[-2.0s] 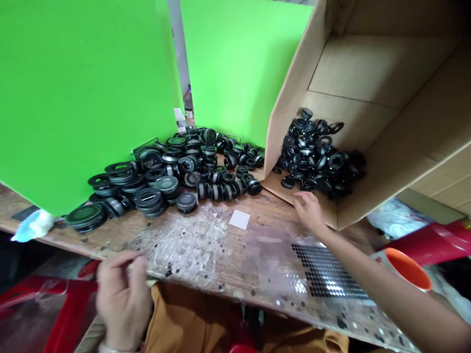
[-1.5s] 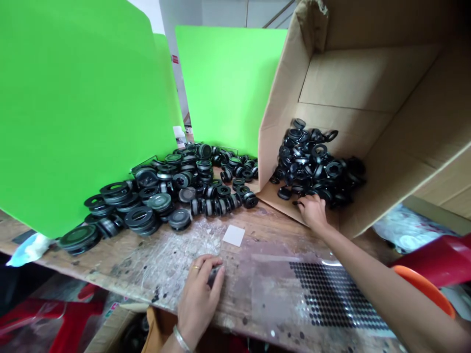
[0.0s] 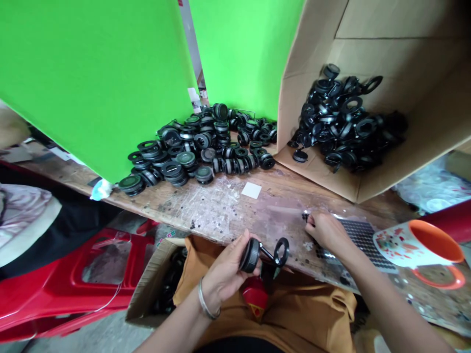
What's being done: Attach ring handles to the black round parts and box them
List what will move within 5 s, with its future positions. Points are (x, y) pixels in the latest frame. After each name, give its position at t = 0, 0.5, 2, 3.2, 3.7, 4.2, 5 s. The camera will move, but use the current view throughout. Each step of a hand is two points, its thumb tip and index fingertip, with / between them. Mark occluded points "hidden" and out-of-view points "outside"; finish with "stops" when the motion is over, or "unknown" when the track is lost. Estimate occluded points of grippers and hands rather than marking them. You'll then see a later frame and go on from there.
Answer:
black round part with ring handle: (259, 256) (257, 261) (250, 250) (246, 248) (248, 259) (268, 259) (249, 256)
left hand: (251, 231)/(259, 244) (250, 235)/(260, 247) (237, 223)/(248, 236) (232, 222)/(243, 235) (242, 224)/(251, 241) (248, 234)/(263, 230) (236, 223)/(246, 245)
right hand: (310, 224)/(311, 228) (270, 249)/(270, 255) (305, 222)/(304, 225) (271, 260)/(261, 251) (264, 269)/(251, 255) (287, 233)/(284, 245) (307, 218)/(305, 222)

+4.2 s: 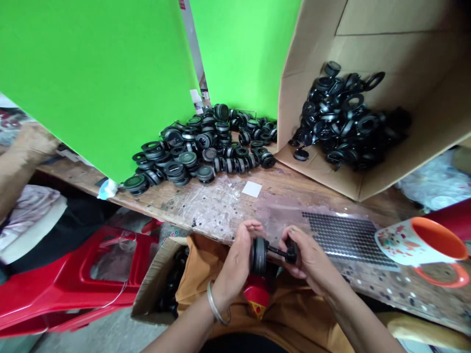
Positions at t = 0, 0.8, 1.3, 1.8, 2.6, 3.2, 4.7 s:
black round part with ring handle: (266, 255) (248, 253) (246, 255) (243, 257) (247, 248) (245, 250) (264, 237)
left hand: (246, 230)/(262, 227) (236, 220)/(245, 242) unknown
right hand: (286, 230)/(284, 242) (308, 216)/(306, 220) (284, 234)/(283, 239) (258, 260)/(252, 265) (308, 212)/(305, 216) (280, 237)/(281, 239) (270, 224)/(273, 227)

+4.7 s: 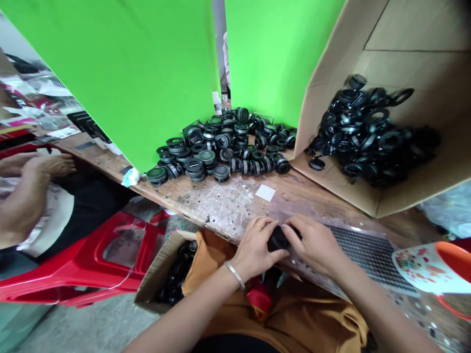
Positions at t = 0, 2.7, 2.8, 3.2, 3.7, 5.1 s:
black round part with ring handle: (316, 164) (316, 164) (316, 164) (316, 164) (318, 158) (274, 218)
right hand: (286, 227)/(287, 231) (288, 226)/(282, 222) (288, 226)/(282, 221) (288, 225)/(282, 219) (288, 225)/(282, 218) (323, 223)/(320, 228)

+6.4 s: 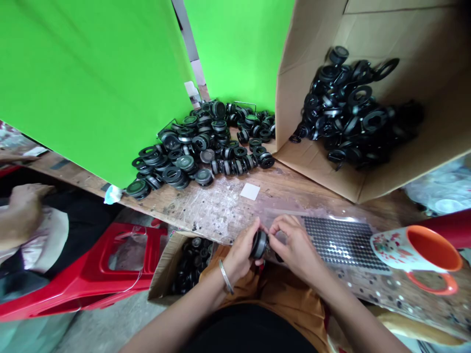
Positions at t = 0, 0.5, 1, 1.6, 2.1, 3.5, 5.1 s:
black round part with ring handle: (261, 244) (266, 237) (262, 232) (260, 231) (256, 232) (271, 236) (257, 236)
left hand: (260, 219)/(267, 232) (262, 216)/(268, 224) (253, 206)/(263, 222) (249, 209)/(259, 221) (243, 210)/(254, 222) (261, 211)/(272, 225) (251, 214)/(254, 229)
right hand: (272, 234)/(272, 239) (296, 221)/(292, 221) (306, 216)/(304, 220) (278, 231)/(276, 233) (272, 237)/(264, 233) (296, 242)/(288, 221) (266, 247)/(261, 246)

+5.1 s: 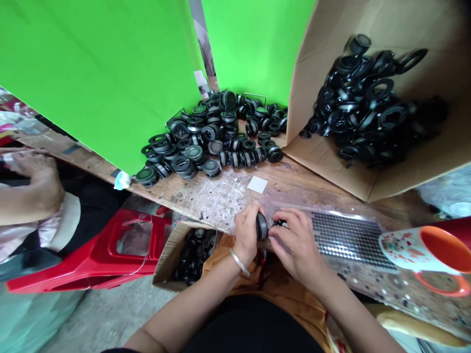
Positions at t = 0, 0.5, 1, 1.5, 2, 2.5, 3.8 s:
black round part with ring handle: (265, 227) (266, 227) (268, 228) (269, 229) (264, 228) (262, 224) (239, 215)
right hand: (275, 237)/(270, 236) (314, 221)/(311, 221) (318, 218)/(315, 222) (289, 226)/(288, 229) (283, 229)/(278, 225) (298, 221)/(287, 215) (237, 194)/(235, 184)

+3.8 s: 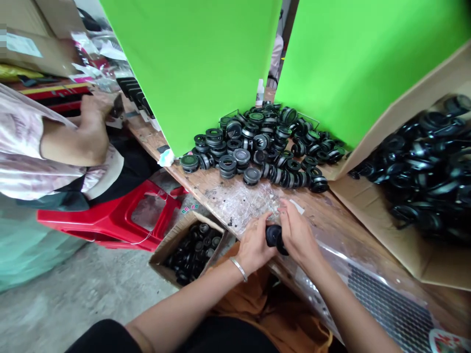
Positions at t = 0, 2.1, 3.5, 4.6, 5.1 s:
black round part with ring handle: (403, 213) (390, 207) (305, 262) (297, 255) (301, 262)
left hand: (277, 247)/(273, 214) (227, 199)/(218, 194) (316, 252)/(311, 258) (290, 224)/(293, 242) (295, 230)/(297, 250)
right hand: (282, 214)/(278, 201) (391, 214)/(389, 216) (324, 269)/(306, 253) (345, 275)/(344, 279) (304, 277)/(302, 283)

